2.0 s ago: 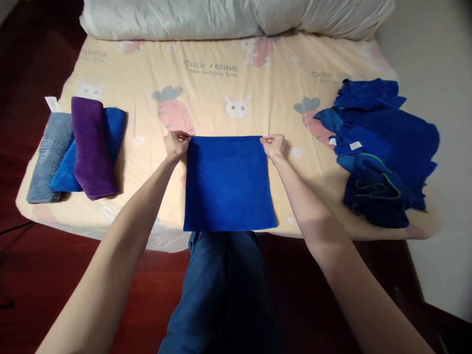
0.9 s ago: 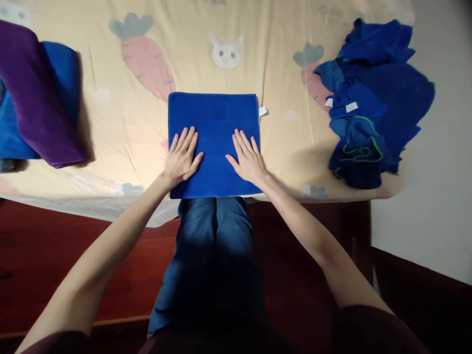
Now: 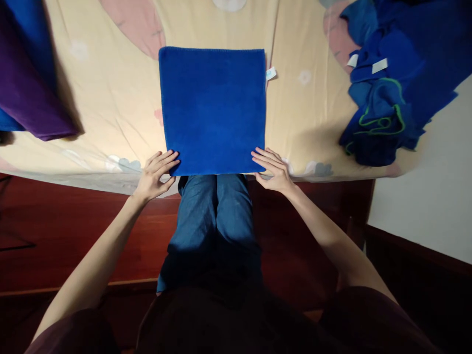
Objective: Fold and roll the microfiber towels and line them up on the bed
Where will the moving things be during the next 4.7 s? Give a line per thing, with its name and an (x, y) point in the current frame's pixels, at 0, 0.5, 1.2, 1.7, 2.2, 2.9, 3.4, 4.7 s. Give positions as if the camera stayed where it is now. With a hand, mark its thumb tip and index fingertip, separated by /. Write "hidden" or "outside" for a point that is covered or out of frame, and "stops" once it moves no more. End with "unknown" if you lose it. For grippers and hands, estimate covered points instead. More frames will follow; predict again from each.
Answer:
royal blue towel with white tag: (214, 112) (215, 110) (215, 110) (213, 110) (213, 112) (213, 114) (212, 118) (210, 122)
left hand: (177, 177)/(182, 161) (176, 161)/(184, 156) (170, 155)/(169, 158) (171, 152)/(166, 157) (171, 153)/(166, 157) (172, 155)/(166, 160) (168, 153)/(166, 156) (172, 166)/(175, 145)
right hand: (256, 174)/(249, 158) (260, 161)/(251, 153) (263, 150)/(265, 157) (262, 143)/(263, 151) (261, 144)/(265, 154) (261, 147)/(265, 153) (261, 147)/(266, 148) (253, 162)/(251, 144)

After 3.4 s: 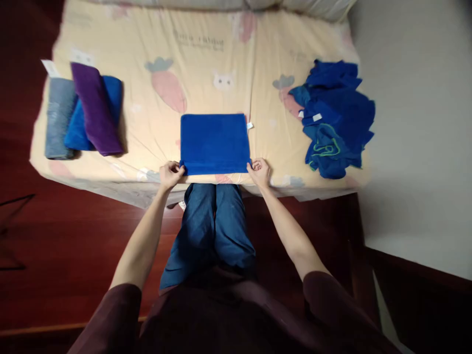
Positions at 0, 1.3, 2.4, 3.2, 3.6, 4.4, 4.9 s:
royal blue towel with white tag: (215, 145) (213, 147) (213, 159) stops
left hand: (183, 167)/(181, 169) (185, 175)/(189, 161) (174, 182)/(182, 172) (173, 172)/(176, 175) (176, 174)/(178, 179) (187, 179)/(186, 168) (180, 180)/(185, 165)
right hand: (248, 163)/(252, 164) (243, 174)/(241, 161) (253, 180)/(243, 170) (248, 168)/(248, 176) (247, 168)/(248, 176) (246, 174)/(242, 165) (246, 175)/(240, 163)

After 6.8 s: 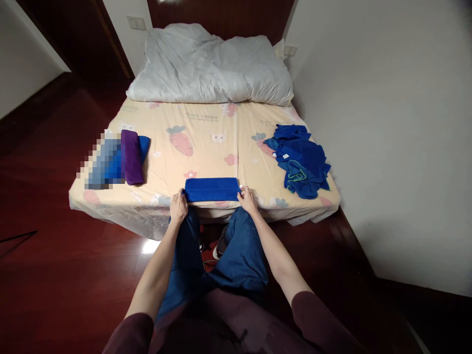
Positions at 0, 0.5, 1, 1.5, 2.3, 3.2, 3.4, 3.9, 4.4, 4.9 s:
royal blue towel with white tag: (212, 190) (212, 190) (212, 190) (212, 188) (212, 193) (211, 194) (211, 193) (210, 194) (212, 191) (176, 172)
left hand: (184, 195)/(184, 188) (185, 196)/(184, 190) (194, 202)/(192, 191) (185, 201)/(191, 190) (184, 195)/(183, 187) stops
right hand: (239, 193)/(239, 189) (239, 192)/(240, 190) (233, 197)/(233, 191) (241, 196)/(232, 188) (237, 191)/(238, 185) (237, 191)/(237, 187) (236, 190)/(234, 186) (232, 195)/(230, 192) (230, 196)/(226, 188) (185, 193)/(186, 186)

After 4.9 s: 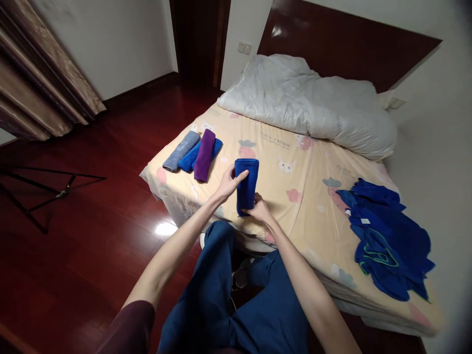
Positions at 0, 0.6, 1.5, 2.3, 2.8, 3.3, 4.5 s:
royal blue towel with white tag: (247, 185) (224, 159) (221, 157) stops
blue towel with green trim: (381, 262) (381, 262) (381, 262) (381, 262) (382, 249) (401, 260) (306, 265)
left hand: (249, 171)/(246, 169) (229, 146)/(223, 142) (239, 163)/(239, 150) (229, 172)/(239, 159) unknown
right hand: (243, 208)/(246, 201) (210, 180)/(215, 173) (216, 189)/(227, 176) (258, 204)/(258, 196) (391, 259)/(396, 258) (358, 257)/(354, 250) (277, 301)/(274, 291)

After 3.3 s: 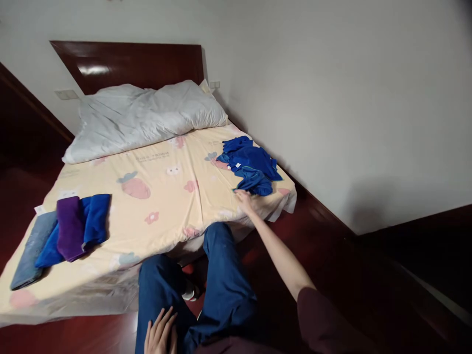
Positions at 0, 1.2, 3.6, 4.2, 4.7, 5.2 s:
blue towel with green trim: (253, 181) (215, 233) outside (165, 250) (161, 215) (183, 240)
left hand: (174, 329)/(179, 313) (179, 308)/(179, 297) unknown
right hand: (232, 201)/(230, 198) (195, 288)/(196, 281) (269, 318)/(263, 324) (258, 187)/(256, 182) (268, 188)/(263, 181) (263, 177)/(265, 175)

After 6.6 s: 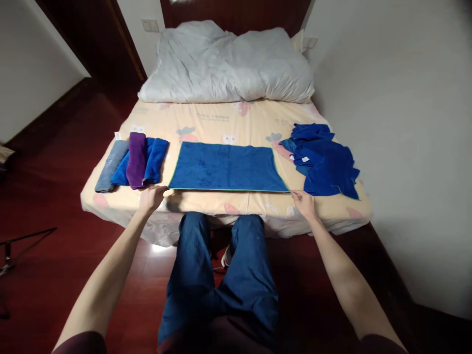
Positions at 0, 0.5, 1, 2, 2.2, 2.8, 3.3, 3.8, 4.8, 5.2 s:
blue towel with green trim: (227, 167) (228, 176) (229, 174) (227, 179) (228, 179) (228, 176) stops
left hand: (163, 192)/(168, 189) (162, 211)/(171, 205) (173, 193)/(174, 188) (192, 151)/(184, 145) (194, 152)/(186, 146) (214, 250)/(219, 249) (224, 237)/(224, 233) (227, 214)/(229, 207) (229, 204)/(231, 202) (227, 203)/(229, 199)
right hand: (292, 193)/(288, 193) (292, 211)/(285, 206) (286, 194)/(281, 190) (267, 158)/(271, 151) (266, 156)/(271, 150) (250, 246)/(240, 239) (250, 248)/(242, 242) (245, 247)/(237, 242) (240, 243)/(232, 239) (240, 211)/(234, 212)

